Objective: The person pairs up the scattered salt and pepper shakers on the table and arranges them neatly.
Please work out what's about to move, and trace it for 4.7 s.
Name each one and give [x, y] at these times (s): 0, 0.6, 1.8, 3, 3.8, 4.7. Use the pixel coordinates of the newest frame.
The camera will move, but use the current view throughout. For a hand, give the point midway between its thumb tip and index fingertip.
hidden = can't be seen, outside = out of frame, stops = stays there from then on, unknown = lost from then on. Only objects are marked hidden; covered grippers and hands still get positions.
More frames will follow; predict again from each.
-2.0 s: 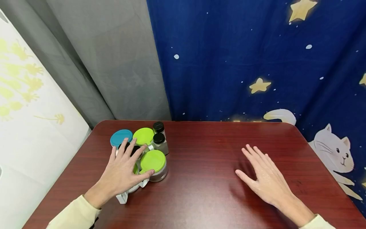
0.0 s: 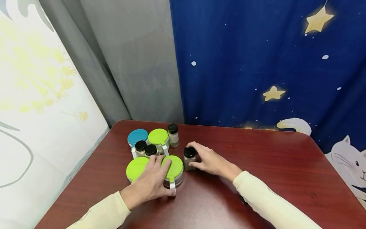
green-lidded seasoning jar: [173, 170] [178, 171] [231, 157] [255, 148] [252, 148] [252, 148]
square black-capped shaker: [190, 158] [194, 164] [248, 156] [271, 149] stops
left hand: [170, 180] [176, 177] [229, 162] [252, 152] [240, 148] [199, 169]
right hand: [184, 157] [188, 162] [244, 153] [268, 145] [262, 140] [217, 153]

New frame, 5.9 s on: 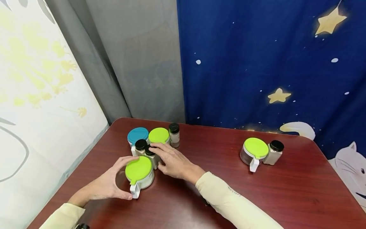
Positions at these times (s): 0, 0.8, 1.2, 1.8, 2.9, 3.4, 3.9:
green-lidded seasoning jar: [140, 173] [140, 172] [142, 172] [156, 173] [197, 153] [205, 145] [208, 143]
square black-capped shaker: [152, 157] [159, 167] [162, 168] [176, 170] [215, 153] [222, 146] [224, 145]
left hand: [132, 176] [136, 176] [139, 176] [154, 177] [192, 154] [200, 146] [203, 145]
right hand: [150, 155] [154, 166] [157, 164] [171, 164] [212, 150] [219, 142] [222, 141]

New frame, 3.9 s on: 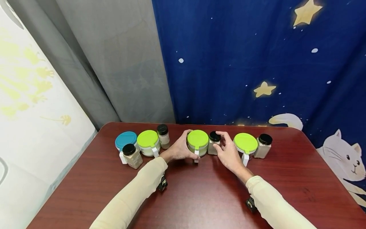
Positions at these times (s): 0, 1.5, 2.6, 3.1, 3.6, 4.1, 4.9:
green-lidded seasoning jar: [149, 142] [149, 142] [151, 142] [152, 143] [156, 140] [158, 156] [180, 174]
round black-capped shaker: [164, 136] [164, 136] [162, 136] [164, 136] [170, 133] [172, 146] [198, 167]
left hand: [193, 144] [172, 143] [150, 142] [151, 144] [156, 141] [159, 157] [182, 176]
right hand: [212, 139] [199, 138] [158, 133] [158, 131] [163, 128] [165, 140] [193, 165]

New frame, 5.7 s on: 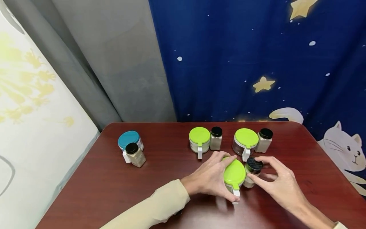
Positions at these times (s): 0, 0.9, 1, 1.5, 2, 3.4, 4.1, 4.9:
green-lidded seasoning jar: [234, 176] [265, 180] [266, 180] [263, 179] [259, 179] stops
round black-capped shaker: [252, 172] [285, 174] stops
blue-lidded seasoning jar: [130, 142] [130, 142] [130, 142] [130, 142] [130, 142] [130, 142] [130, 143] [131, 153]
square black-capped shaker: [136, 155] [136, 155] [136, 155] [136, 155] [136, 155] [136, 155] [135, 154] [150, 149]
left hand: [235, 178] [267, 181] [267, 182] [266, 179] [240, 175] [115, 137] [124, 141] [129, 157]
right hand: [248, 168] [281, 171] [282, 170] [288, 166] [269, 165] [142, 176] [128, 158] [144, 147]

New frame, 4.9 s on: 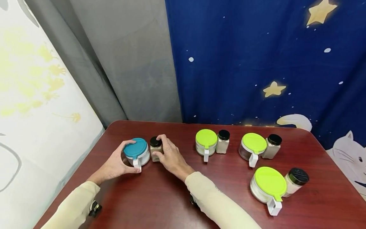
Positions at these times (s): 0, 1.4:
blue-lidded seasoning jar: [137, 152] [158, 177]
square black-capped shaker: [156, 149] [180, 171]
left hand: [134, 156] [156, 184]
right hand: [150, 147] [175, 171]

